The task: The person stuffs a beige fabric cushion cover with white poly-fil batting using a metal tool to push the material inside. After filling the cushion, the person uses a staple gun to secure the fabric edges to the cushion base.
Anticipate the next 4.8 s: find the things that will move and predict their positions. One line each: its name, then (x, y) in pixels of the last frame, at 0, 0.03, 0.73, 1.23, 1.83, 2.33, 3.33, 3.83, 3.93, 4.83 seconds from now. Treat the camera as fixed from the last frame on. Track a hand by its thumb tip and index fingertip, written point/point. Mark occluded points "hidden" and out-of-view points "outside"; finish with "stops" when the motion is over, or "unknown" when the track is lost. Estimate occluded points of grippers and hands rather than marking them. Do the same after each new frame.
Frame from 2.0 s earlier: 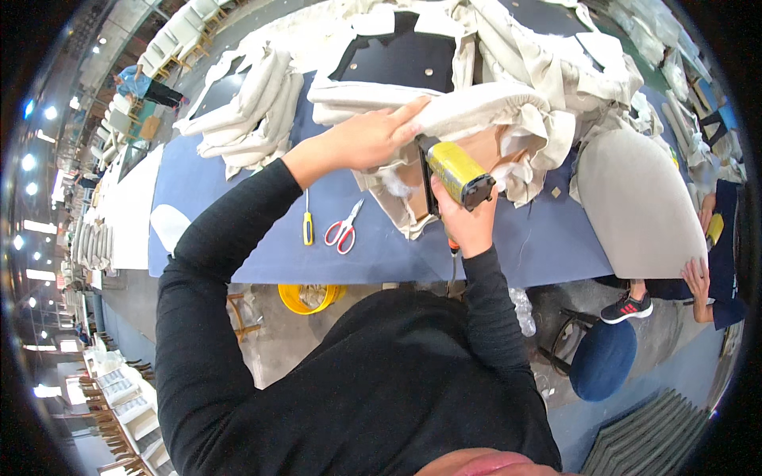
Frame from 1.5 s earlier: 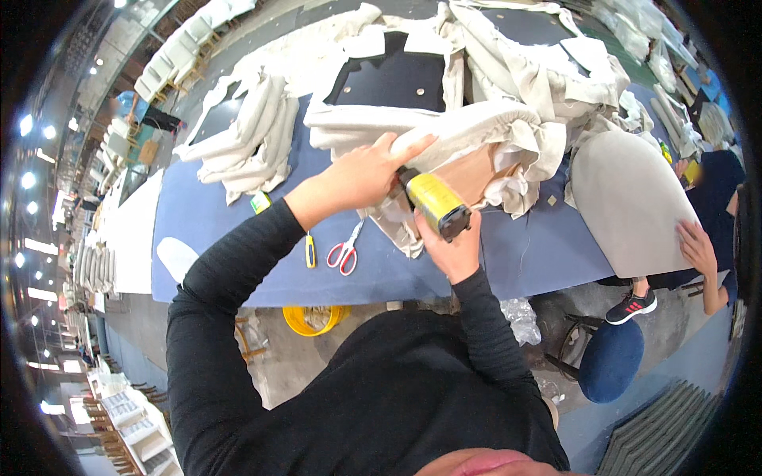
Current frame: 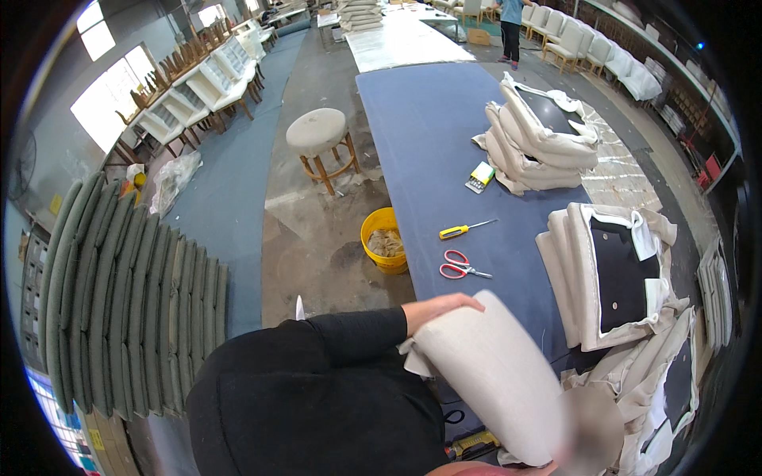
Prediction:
beige upholstered seat cushion: (494, 375) (491, 367) (468, 281) (479, 276) (482, 289) (478, 288) (474, 291) (476, 287) (477, 285) (478, 269)
left hand: (482, 305)/(484, 320) (482, 295)/(485, 307) (418, 300)/(430, 270) (423, 295)/(449, 274) unknown
right hand: (562, 443)/(569, 433) (558, 441)/(566, 430) (504, 349)/(523, 346) (505, 328)/(522, 345) (500, 335)/(520, 348) (506, 344)/(521, 359) (502, 347)/(513, 352) (506, 348)/(515, 354) (506, 346)/(515, 352) (510, 341)/(527, 347)

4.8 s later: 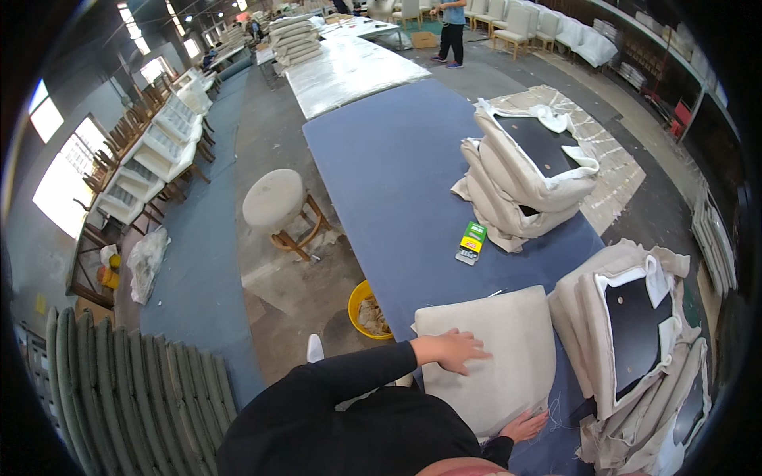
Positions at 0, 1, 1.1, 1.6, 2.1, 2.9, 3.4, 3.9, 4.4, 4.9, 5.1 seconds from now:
beige upholstered seat cushion: (491, 357) (494, 358) (497, 361) (517, 374) (539, 381) (532, 413) (547, 438) (523, 422) (513, 396) (504, 385) (477, 406)
left hand: (463, 372)/(487, 355) (469, 336)/(474, 313) (442, 338)/(432, 316) (447, 351)/(450, 356) (552, 373)/(559, 309) (557, 415)/(584, 383) (559, 435)/(590, 409) (546, 432)/(564, 394) (501, 364)/(493, 325) (477, 380)/(479, 339) (423, 393)/(441, 351)
right hand: (530, 409)/(548, 409) (560, 353)/(560, 359) (561, 357)/(563, 363) (557, 426)/(581, 417) (484, 419)/(520, 386) (597, 425)/(603, 408) (587, 448)/(604, 434) (587, 441)/(603, 435) (570, 407)/(573, 398) (572, 384)/(570, 384) (576, 403)/(571, 398)

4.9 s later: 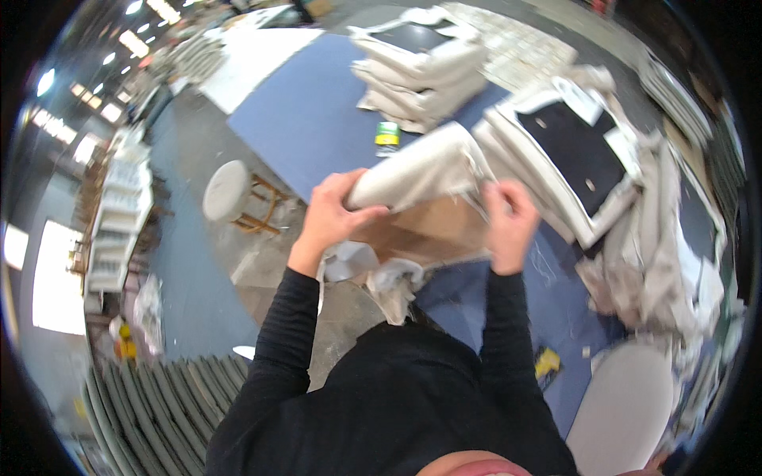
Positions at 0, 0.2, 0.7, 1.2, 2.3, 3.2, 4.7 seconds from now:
beige upholstered seat cushion: (417, 208) (406, 243) (402, 268) (436, 240) (440, 242) (436, 240) (487, 243)
left hand: (386, 211)/(370, 174) (348, 245)/(346, 199) (322, 221)/(335, 196) (376, 255)/(369, 246) (390, 255)/(377, 230) (427, 187)/(416, 172) (447, 211)/(473, 184)
right hand: (494, 188)/(496, 192) (543, 234)/(537, 233) (506, 297)/(490, 282) (464, 317)/(491, 287) (483, 300)/(509, 269) (454, 195)/(465, 181) (490, 326)/(519, 297)

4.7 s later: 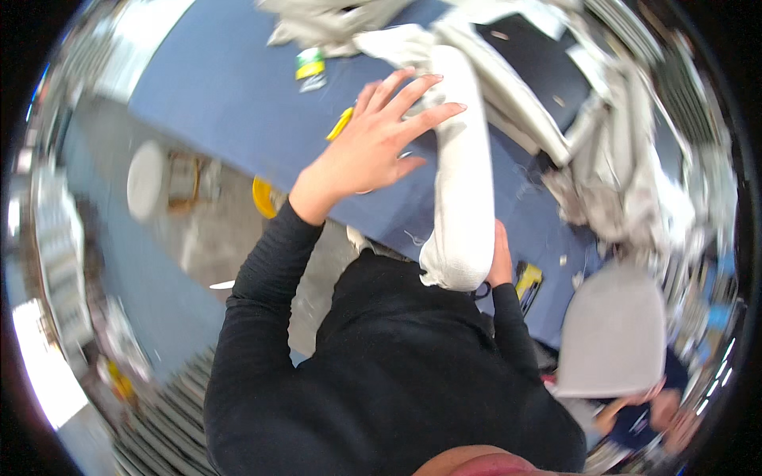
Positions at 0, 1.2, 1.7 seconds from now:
beige upholstered seat cushion: (458, 173) (528, 185) (530, 173)
left hand: (416, 150)/(451, 118) (581, 180)/(595, 140) (581, 154)/(592, 108)
right hand: (470, 251)/(494, 217) (564, 189)/(549, 183) (503, 286)/(520, 279)

